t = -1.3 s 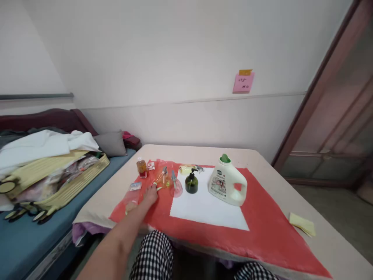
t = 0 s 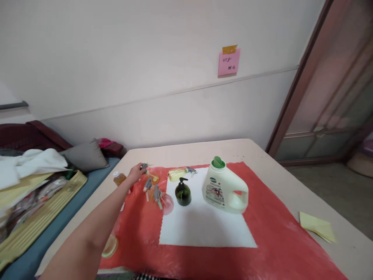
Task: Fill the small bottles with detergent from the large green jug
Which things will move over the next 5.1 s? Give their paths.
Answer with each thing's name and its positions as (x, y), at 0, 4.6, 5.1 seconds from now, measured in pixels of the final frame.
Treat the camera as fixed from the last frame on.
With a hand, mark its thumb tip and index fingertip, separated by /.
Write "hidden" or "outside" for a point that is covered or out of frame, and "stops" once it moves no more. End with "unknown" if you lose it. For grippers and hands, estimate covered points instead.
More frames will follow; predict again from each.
yellow spray bottle with gray trigger: (180, 173) (173, 176) (169, 172)
left hand: (147, 168)/(146, 166) (184, 169)/(183, 165) (172, 160)/(169, 157)

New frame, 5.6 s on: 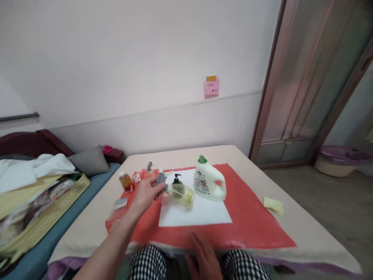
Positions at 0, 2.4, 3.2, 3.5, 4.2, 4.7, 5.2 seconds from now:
yellow spray bottle with gray trigger: (178, 192) outside (225, 260) (193, 217) (163, 177) stops
left hand: (164, 182)/(160, 188) (191, 276)/(187, 278) (191, 256)/(190, 259) unknown
right hand: (188, 253)/(186, 234) outside (197, 256)/(191, 235) (203, 255)/(202, 236) (207, 247)/(200, 232) (207, 246)/(201, 233) (206, 249)/(201, 236)

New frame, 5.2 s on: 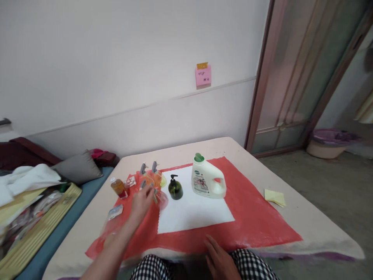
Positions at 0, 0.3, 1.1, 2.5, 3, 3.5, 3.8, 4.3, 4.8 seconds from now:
round dark green bottle: (175, 190) (175, 190) (175, 190) (175, 190) (175, 190) (175, 190) (175, 190) (178, 189) (188, 197)
black pump head with tube: (173, 178) (173, 178) (173, 178) (173, 178) (173, 178) (173, 178) (173, 178) (175, 178) (187, 186)
left hand: (154, 190)/(155, 193) (161, 259)/(163, 267) outside (176, 217)/(183, 234) (151, 236)/(157, 250) (164, 230)/(166, 239) (182, 201)/(173, 193) (182, 189)/(172, 182) (190, 201)/(180, 188)
right hand: (210, 255)/(204, 241) (212, 259)/(205, 250) outside (213, 228)/(219, 255) (213, 229)/(217, 248) unknown

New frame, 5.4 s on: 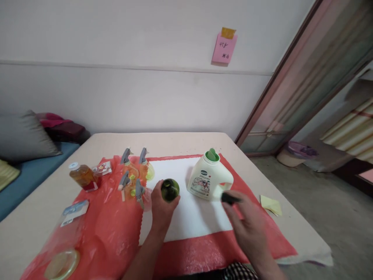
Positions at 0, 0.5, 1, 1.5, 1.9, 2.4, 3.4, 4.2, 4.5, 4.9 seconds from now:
black pump head with tube: (230, 199) (205, 217) stops
large pale green detergent jug: (210, 177) (210, 177) (218, 176) (228, 175) stops
left hand: (176, 196)/(163, 181) (178, 194)/(165, 179) (179, 194)/(169, 177) (180, 200)/(165, 180) (178, 199)/(165, 181) (193, 202)/(185, 190) (192, 201)/(187, 188) stops
right hand: (224, 204)/(222, 194) (220, 192)/(220, 184) unknown

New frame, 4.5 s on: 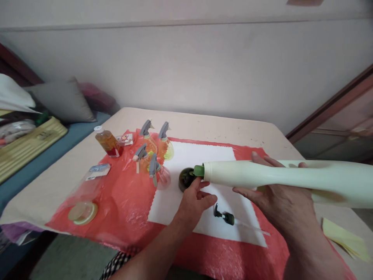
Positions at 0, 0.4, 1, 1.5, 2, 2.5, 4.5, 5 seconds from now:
large pale green detergent jug: (286, 177) (286, 177) (287, 177) (287, 178) (288, 178) (288, 179) (287, 179) (257, 166)
left hand: (217, 196)/(212, 178) (217, 196)/(212, 177) (218, 197)/(212, 177) (217, 197)/(212, 177) (217, 197)/(212, 177) (218, 198)/(213, 178) (218, 198)/(211, 176) (230, 230)/(229, 212)
right hand: (237, 184)/(253, 155) (237, 184)/(252, 156) (238, 184)/(252, 156) (238, 184)/(252, 156) (239, 185)/(253, 156) (239, 184)/(253, 156) (239, 185)/(251, 157) (266, 169)/(266, 162)

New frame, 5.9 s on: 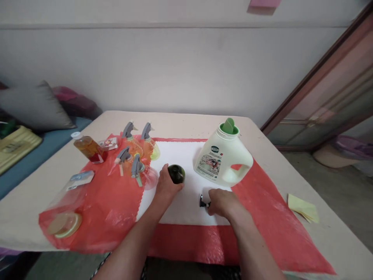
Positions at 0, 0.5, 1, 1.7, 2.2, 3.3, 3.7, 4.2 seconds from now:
round dark green bottle: (176, 175) (187, 180) (188, 182) (190, 184) stops
black pump head with tube: (206, 204) (241, 158) (192, 171) (193, 169) (192, 171) (193, 173) (192, 171) (193, 168)
left hand: (181, 184)/(167, 164) (190, 191)/(180, 168) (191, 192)/(183, 170) (193, 196)/(186, 172) (192, 197)/(185, 172) (196, 199)/(188, 176) (195, 197)/(187, 174) (195, 198)/(187, 173)
right hand: (213, 213)/(210, 204) (241, 161)/(240, 153) (191, 178)/(191, 171) (193, 172)/(191, 166) (188, 175)/(192, 169) (190, 176)/(192, 168) (188, 178)/(193, 165) (191, 180)/(192, 161)

